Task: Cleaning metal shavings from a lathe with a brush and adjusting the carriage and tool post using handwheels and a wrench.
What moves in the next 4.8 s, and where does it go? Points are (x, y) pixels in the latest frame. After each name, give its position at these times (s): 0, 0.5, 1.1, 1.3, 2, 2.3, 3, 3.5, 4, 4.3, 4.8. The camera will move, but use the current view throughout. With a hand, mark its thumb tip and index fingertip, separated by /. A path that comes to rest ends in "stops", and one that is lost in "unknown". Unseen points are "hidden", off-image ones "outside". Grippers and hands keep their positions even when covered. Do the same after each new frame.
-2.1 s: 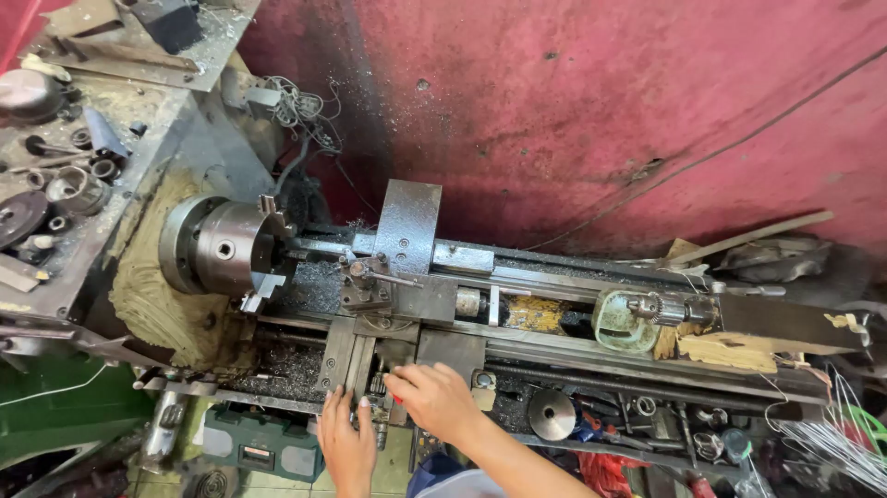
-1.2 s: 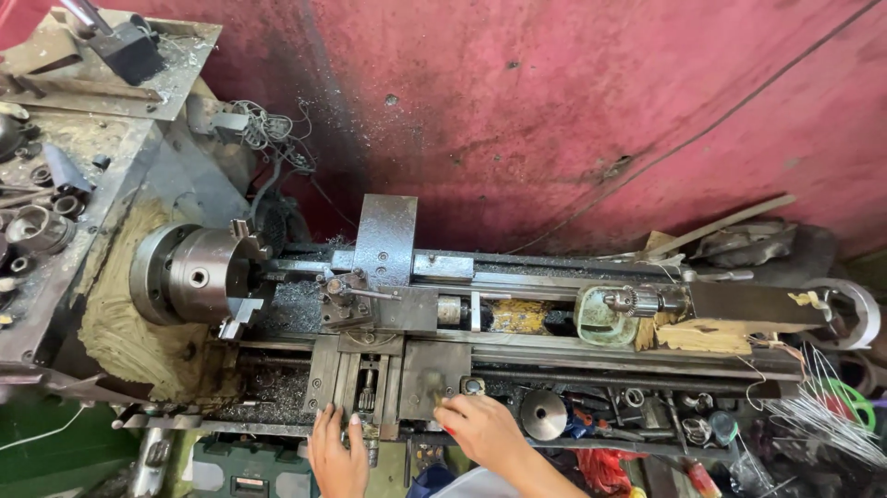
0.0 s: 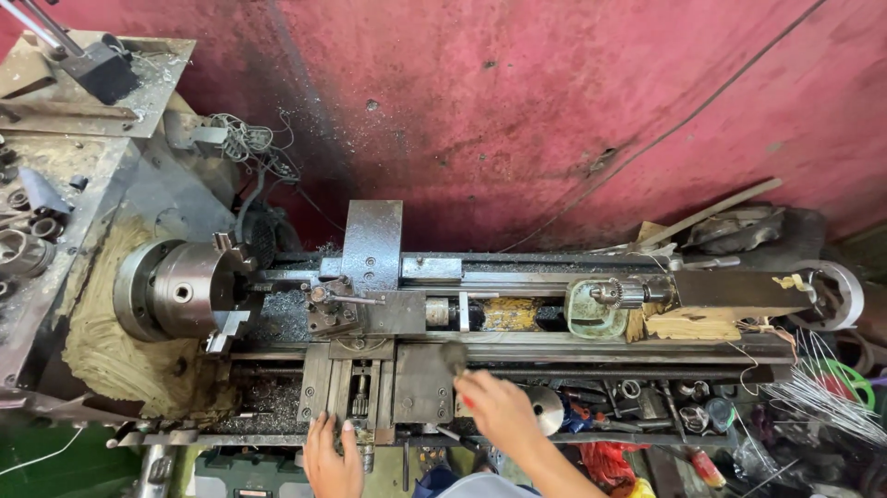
brush with red-tipped handle: (459, 372) (466, 377) (445, 429) (436, 442) (426, 392) (400, 433) (447, 433) (461, 447) (465, 452) (507, 365) (498, 395)
right hand: (464, 399)/(455, 386) (478, 398)/(465, 387) (451, 432)/(440, 428) (444, 460)/(435, 455) (435, 415)/(426, 402) (408, 460)/(402, 463) (445, 438)/(436, 425) (464, 454)/(454, 440) (464, 462)/(452, 443) (515, 378)/(515, 363) (512, 412)/(507, 393)

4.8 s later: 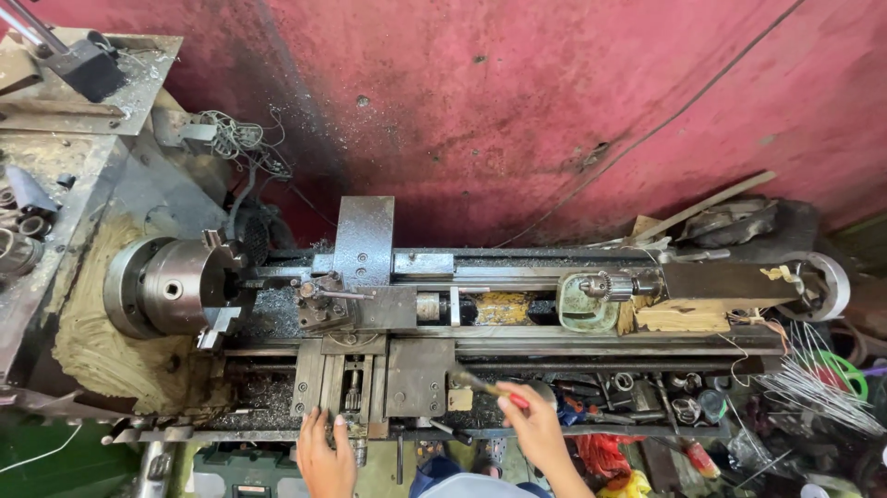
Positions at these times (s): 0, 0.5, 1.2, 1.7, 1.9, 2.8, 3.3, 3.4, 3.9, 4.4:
brush with red-tipped handle: (488, 387) (593, 339) (583, 351) (458, 330) (449, 355) (405, 360) (394, 369) (399, 330) (386, 366) (382, 362)
left hand: (339, 420)/(326, 410) (339, 418)/(324, 409) (361, 323)/(339, 295) (366, 321)/(348, 289) (365, 321)/(348, 289) (345, 333)/(349, 291) (339, 336)/(350, 288) stops
right hand: (501, 404)/(497, 386) (588, 346)/(594, 329) (574, 357)/(579, 338) (461, 353)/(455, 334) (457, 379)/(451, 364) (406, 381)/(401, 371) (404, 385)/(392, 377) (412, 352)/(398, 344) (396, 387)/(387, 377) (382, 384)/(374, 368)

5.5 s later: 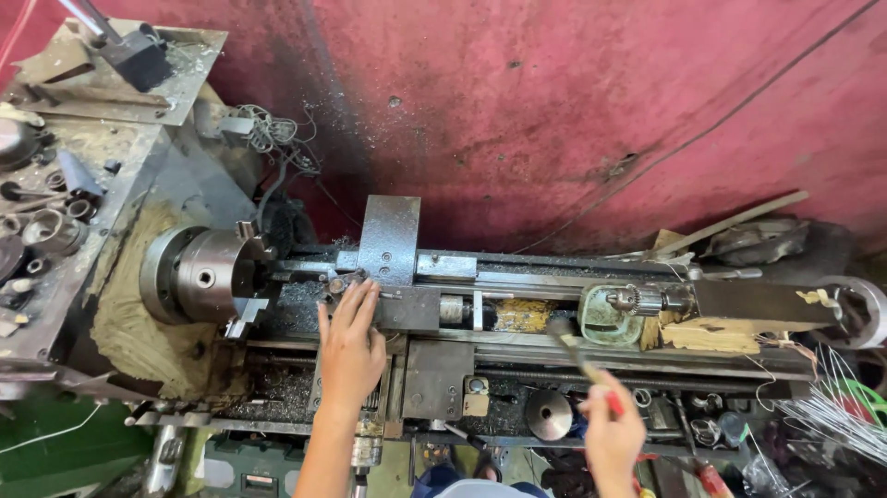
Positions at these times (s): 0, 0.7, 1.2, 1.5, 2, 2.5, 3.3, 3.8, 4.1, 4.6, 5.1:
brush with red-tipped handle: (586, 367) (598, 345) (600, 339) (593, 342) stops
left hand: (369, 330)/(376, 285) (373, 331)/(378, 284) (314, 322)/(292, 299) (224, 349)/(223, 354) (230, 323)/(243, 342) (237, 321)/(258, 326) (230, 316)/(255, 324) (217, 245)/(229, 268) (227, 331)/(227, 355) (232, 324)/(249, 335) (234, 323)/(249, 332)
right hand: (593, 390)/(583, 383) (579, 366)/(589, 345) (585, 371)/(603, 344) (634, 320)/(657, 293) (612, 315)/(633, 286) stops

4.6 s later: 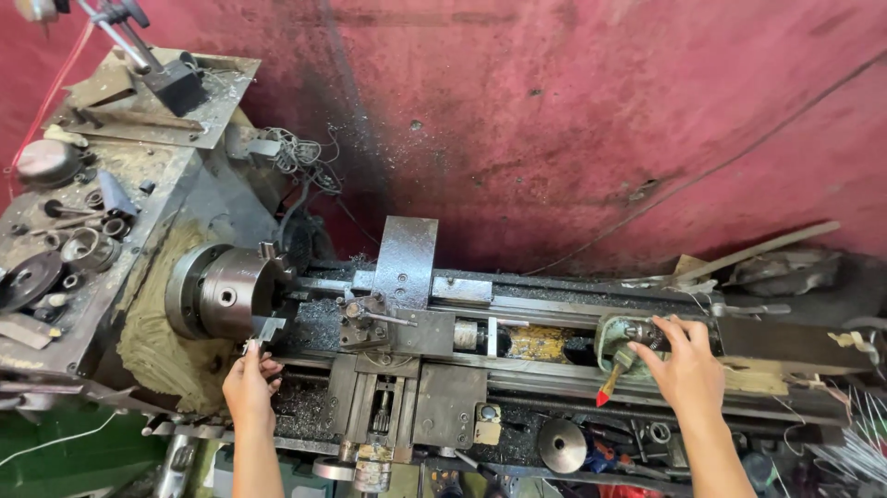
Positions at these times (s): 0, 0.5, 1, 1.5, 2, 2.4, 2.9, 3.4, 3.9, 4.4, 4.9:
left hand: (252, 344)/(267, 355) (254, 343)/(267, 352) (255, 343)/(266, 350) (256, 344)/(280, 341) (263, 351)/(290, 341) (284, 341)/(304, 342) (249, 297)/(250, 337) (242, 304)/(269, 324) (245, 308)/(264, 311) stops

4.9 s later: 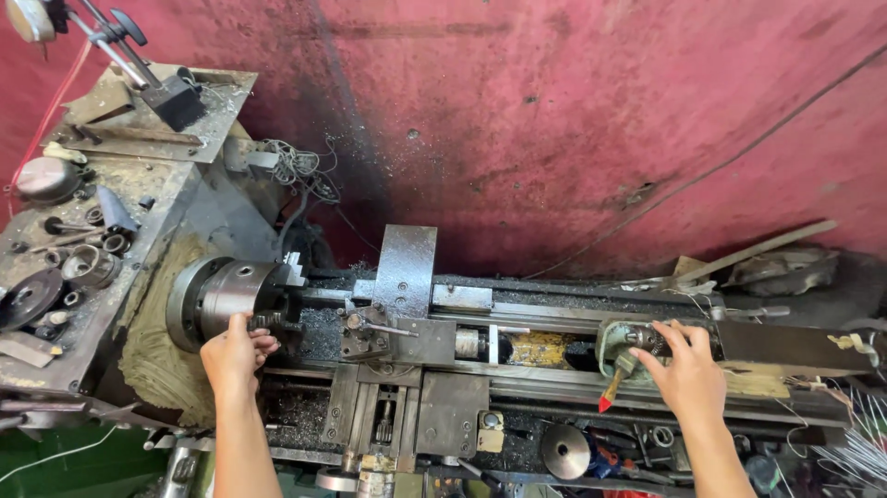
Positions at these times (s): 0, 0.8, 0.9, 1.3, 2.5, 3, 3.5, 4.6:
left hand: (249, 319)/(266, 330) (271, 363)/(296, 346) (276, 361)/(299, 343) (282, 354)/(297, 344) (255, 356)/(283, 356) (222, 325)/(250, 345) (264, 369)/(294, 360) (279, 355)/(292, 345)

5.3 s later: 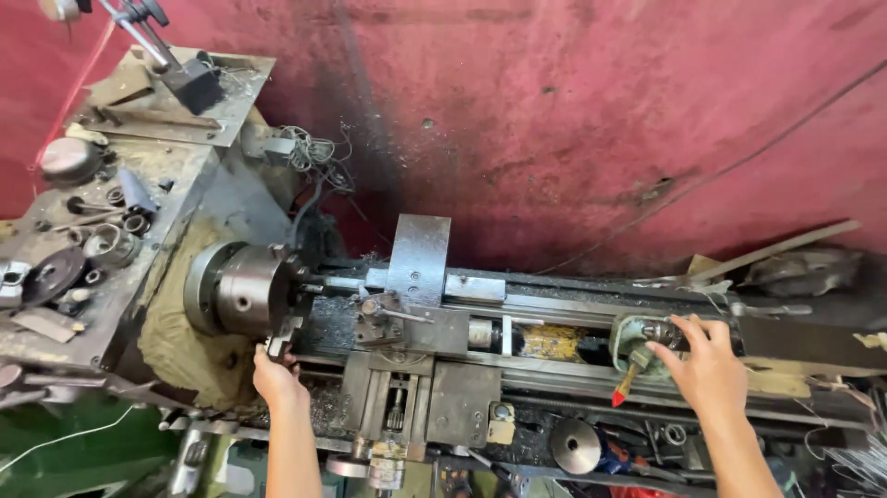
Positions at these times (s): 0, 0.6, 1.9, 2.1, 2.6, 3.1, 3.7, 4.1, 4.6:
left hand: (260, 349)/(281, 344) (238, 314)/(267, 330) (292, 342)/(304, 334) (293, 343)/(305, 335) (247, 339)/(270, 340) (237, 296)/(265, 307) (290, 343)/(306, 331) (285, 350)/(296, 345) (240, 306)/(268, 325)

